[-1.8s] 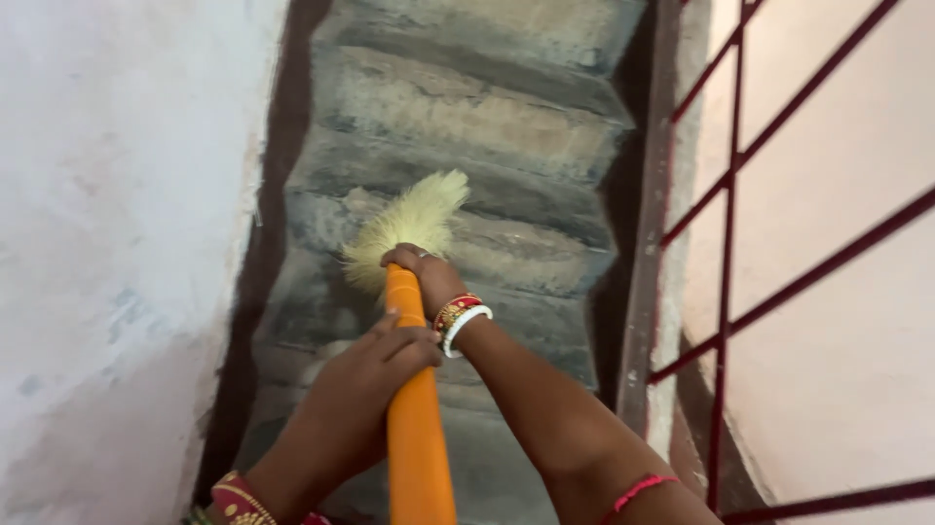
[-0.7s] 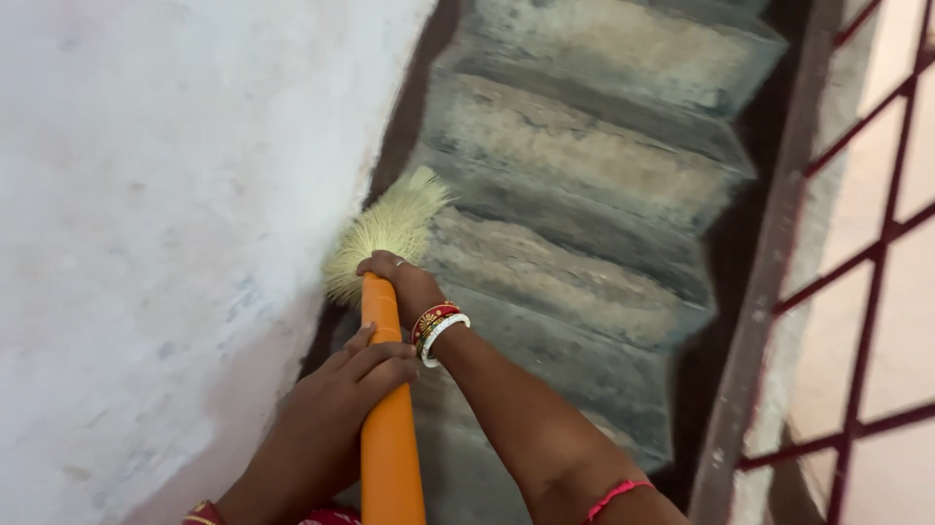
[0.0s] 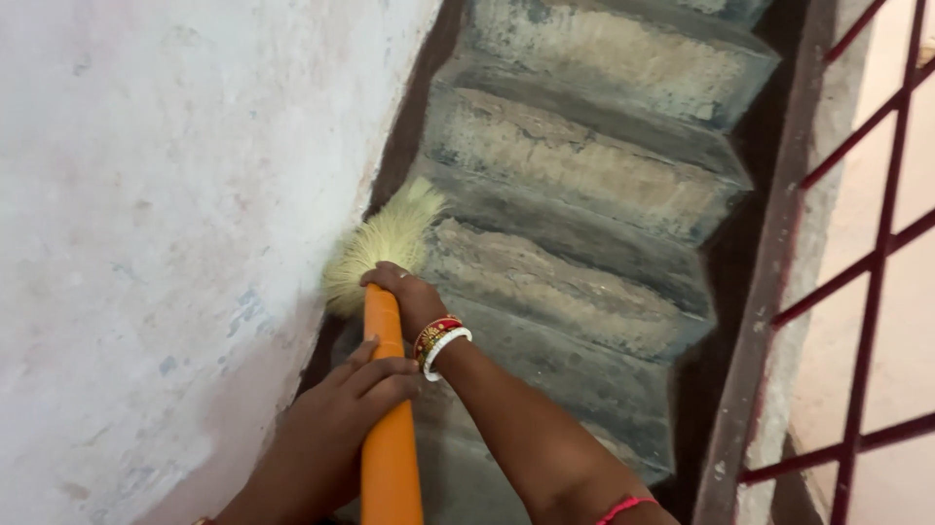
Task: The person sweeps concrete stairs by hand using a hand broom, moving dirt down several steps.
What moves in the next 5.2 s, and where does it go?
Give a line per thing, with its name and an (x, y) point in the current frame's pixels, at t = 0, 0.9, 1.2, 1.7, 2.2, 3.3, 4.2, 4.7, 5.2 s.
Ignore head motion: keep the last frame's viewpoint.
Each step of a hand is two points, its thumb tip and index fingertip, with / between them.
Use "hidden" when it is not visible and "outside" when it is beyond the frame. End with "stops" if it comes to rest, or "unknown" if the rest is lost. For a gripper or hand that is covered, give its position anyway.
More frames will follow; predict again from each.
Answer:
hand broom with orange handle and pale yellow bristles: (381, 308) (605, 361) (583, 356) (489, 335) (607, 355) (627, 369) (585, 373) (749, 474) (690, 510)
left hand: (390, 433)/(411, 388) (632, 498)/(656, 458) (605, 496)/(636, 456) (513, 460)/(530, 424) (630, 488)/(652, 458) (638, 493)/(656, 464) (611, 510)/(634, 473) outside outside
right hand: (382, 294)/(366, 282) (589, 349)/(578, 330) (567, 340)/(555, 323) (474, 324)/(461, 309) (591, 346)/(582, 319) (612, 359)/(604, 337) (569, 357)/(561, 336) (726, 451)/(718, 424) (675, 485)/(661, 463)

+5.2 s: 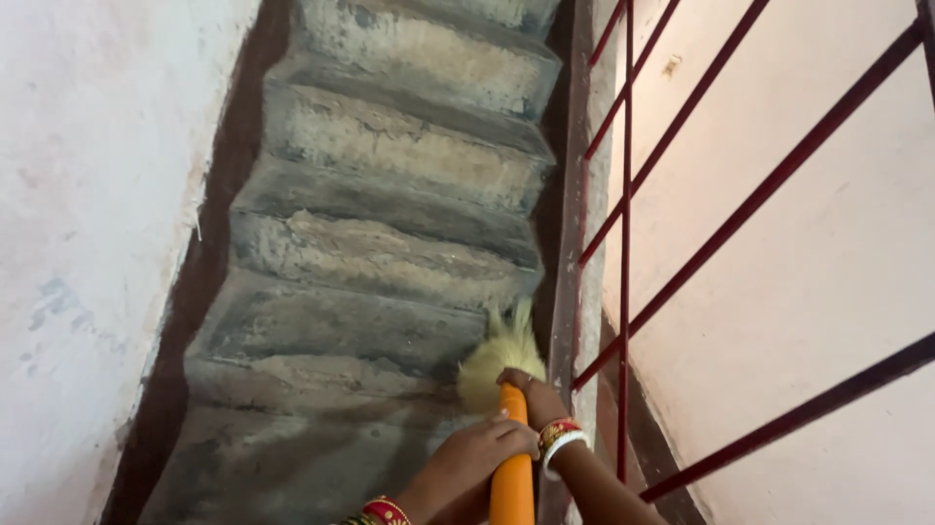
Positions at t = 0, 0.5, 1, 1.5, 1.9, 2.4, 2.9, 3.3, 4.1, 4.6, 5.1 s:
hand broom with orange handle and pale yellow bristles: (513, 400) (497, 423) (361, 401) (339, 398) (450, 429) (367, 408) (359, 401) (473, 414) (284, 382) (317, 388) (402, 421)
left hand: (515, 458)/(532, 449) (498, 496)/(511, 481) (339, 471)/(359, 466) (341, 480)/(362, 460) (444, 516)/(461, 499) (354, 488)/(372, 476) (372, 487)/(384, 467) (485, 499)/(496, 482) (295, 465)/(310, 442) (333, 474)/(347, 449) (380, 497)/(405, 484)
right hand: (510, 393)/(499, 379) (496, 420)/(487, 405) (363, 391)/(354, 382) (337, 392)/(329, 380) (454, 426)/(447, 408) (367, 396)/(359, 388) (359, 391)/(351, 379) (469, 410)/(461, 399) (287, 376)/(276, 366) (319, 384)/(314, 368) (410, 419)/(403, 402)

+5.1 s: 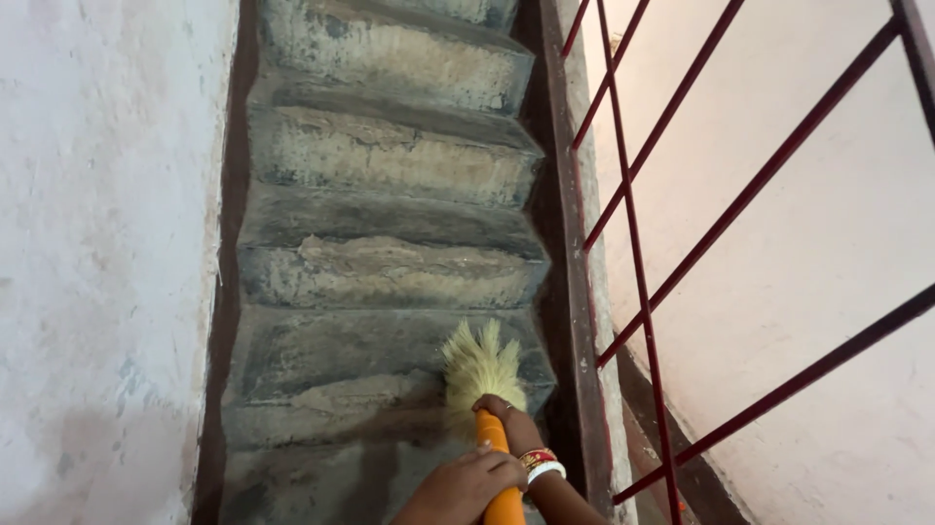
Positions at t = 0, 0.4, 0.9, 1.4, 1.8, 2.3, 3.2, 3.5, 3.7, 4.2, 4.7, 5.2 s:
hand broom with orange handle and pale yellow bristles: (489, 426) (425, 420) (489, 400) (396, 430) (361, 440) (427, 442) (402, 473) (397, 470) (415, 455) (385, 485) (390, 479) (292, 503)
left hand: (506, 500)/(523, 483) (431, 488)/(449, 471) (498, 444)/(516, 432) (384, 489)/(398, 468) (361, 514)/(374, 487) (417, 503)/(439, 485) (388, 495)/(396, 484) (399, 471)/(385, 463) (419, 471)/(396, 451) (396, 495)/(391, 502) (400, 491)/(395, 485) (301, 510)/(296, 504)
right hand: (485, 422)/(474, 407) (427, 414)/(416, 403) (479, 400)/(473, 387) (397, 429)/(389, 413) (361, 439)/(351, 420) (425, 444)/(419, 423) (407, 467)/(397, 452) (405, 465)/(395, 453) (421, 469)/(406, 446) (396, 477)/(384, 462) (393, 471)/(382, 455) (297, 494)/(280, 475)

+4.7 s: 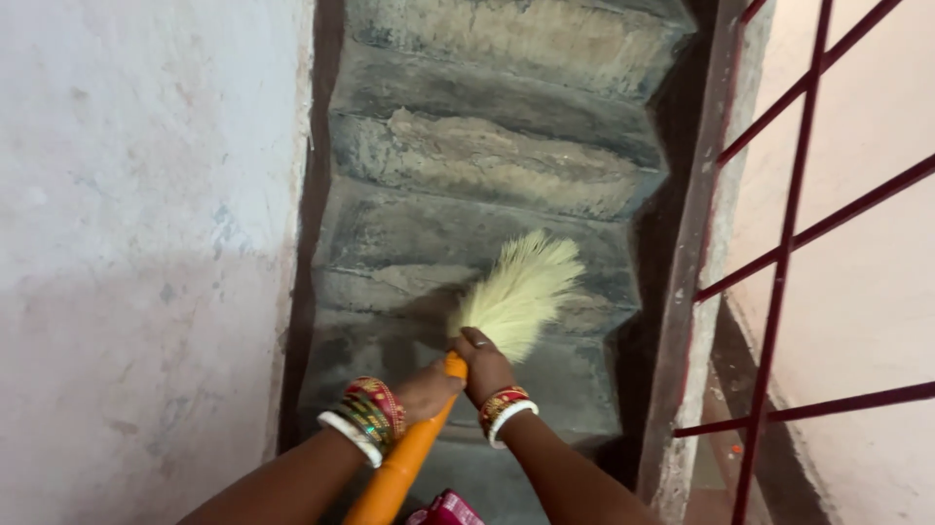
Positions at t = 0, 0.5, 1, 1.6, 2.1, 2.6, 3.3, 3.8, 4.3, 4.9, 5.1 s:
hand broom with orange handle and pale yellow bristles: (454, 367) (364, 367) (414, 368) (333, 374) (308, 385) (352, 379) (280, 397) (342, 376) (346, 372) (281, 375) (312, 370)
left hand: (462, 380)/(458, 373) (371, 377)/(368, 370) (424, 378)/(420, 373) (344, 378)/(336, 367) (317, 399)/(321, 382) (370, 407)/(364, 375) (296, 441)/(275, 399) (357, 417)/(340, 378) (362, 410)/(346, 372) (296, 419)/(278, 386) (327, 409)/(305, 371)
right hand: (458, 362)/(450, 344) (369, 361)/(356, 342) (419, 369)/(407, 342) (341, 377)/(321, 350) (320, 386)/(301, 356) (357, 373)/(341, 351) (284, 392)/(267, 372) (346, 371)/(331, 349) (347, 368)/(331, 350) (289, 367)/(273, 349) (315, 363)/(296, 344)

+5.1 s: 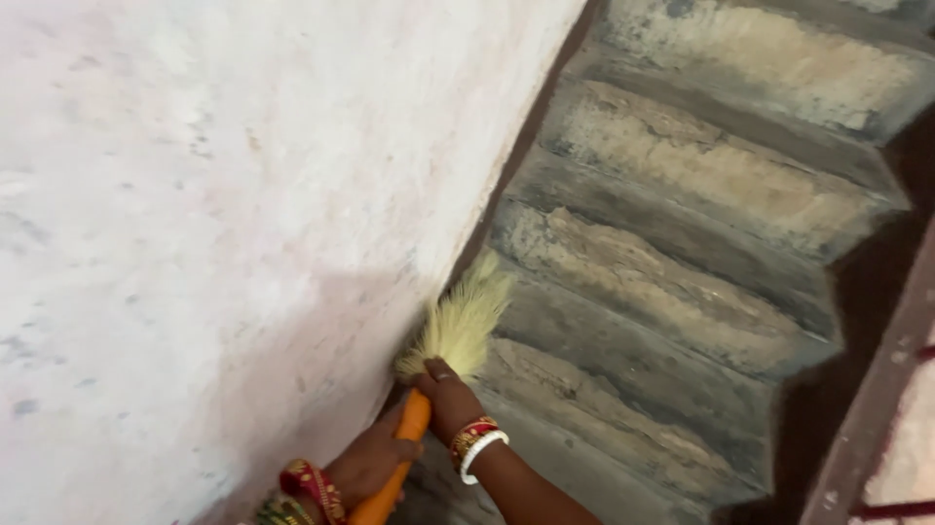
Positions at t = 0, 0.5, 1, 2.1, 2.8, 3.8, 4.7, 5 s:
hand broom with orange handle and pale yellow bristles: (416, 407) (507, 426) (446, 418) (449, 419) (526, 439) (569, 481) outside (620, 504)
left hand: (419, 448)/(410, 405) (507, 466)/(503, 423) (454, 458)/(445, 418) (462, 459)/(445, 423) (534, 480)/(523, 442) outside/(561, 478) outside outside/(606, 509)
right hand: (419, 402)/(411, 379) (509, 421)/(505, 398) (448, 413)/(441, 390) (451, 415)/(442, 391) (524, 438)/(521, 410) (566, 476)/(565, 450) outside/(687, 506) (623, 500)/(625, 475)

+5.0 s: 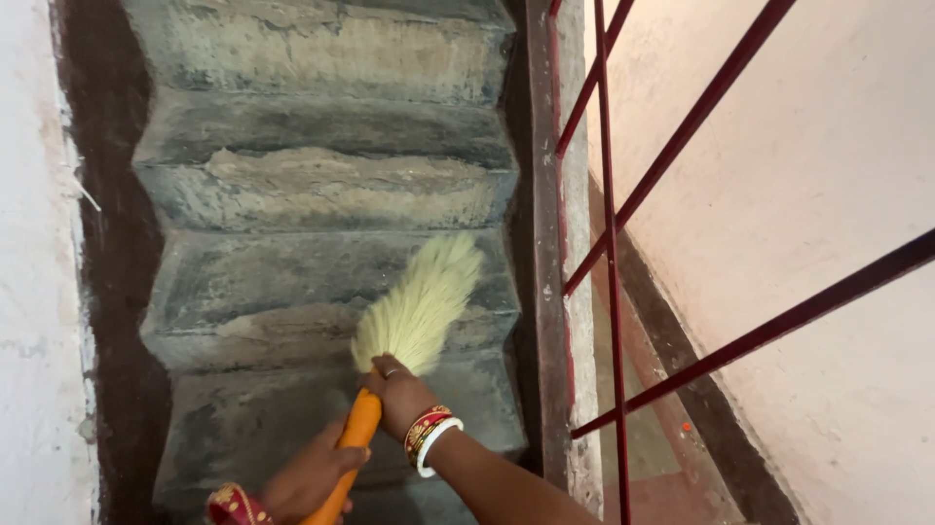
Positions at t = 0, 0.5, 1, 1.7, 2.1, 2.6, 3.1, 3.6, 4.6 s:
hand broom with orange handle and pale yellow bristles: (365, 408) (416, 421) (372, 433) outside outside (269, 478) (132, 384) (237, 303) (213, 217)
left hand: (364, 454)/(360, 419) (410, 473)/(399, 420) (354, 496)/(353, 435) outside outside outside outside (261, 467)/(232, 447) (179, 346)/(195, 276)
right hand: (369, 402)/(364, 380) (415, 419)/(412, 394) (370, 434)/(368, 405) outside/(255, 509) (266, 523)/(269, 493) (275, 475)/(273, 444) (194, 375)/(146, 329) (270, 288)/(246, 264) (266, 220)/(247, 191)

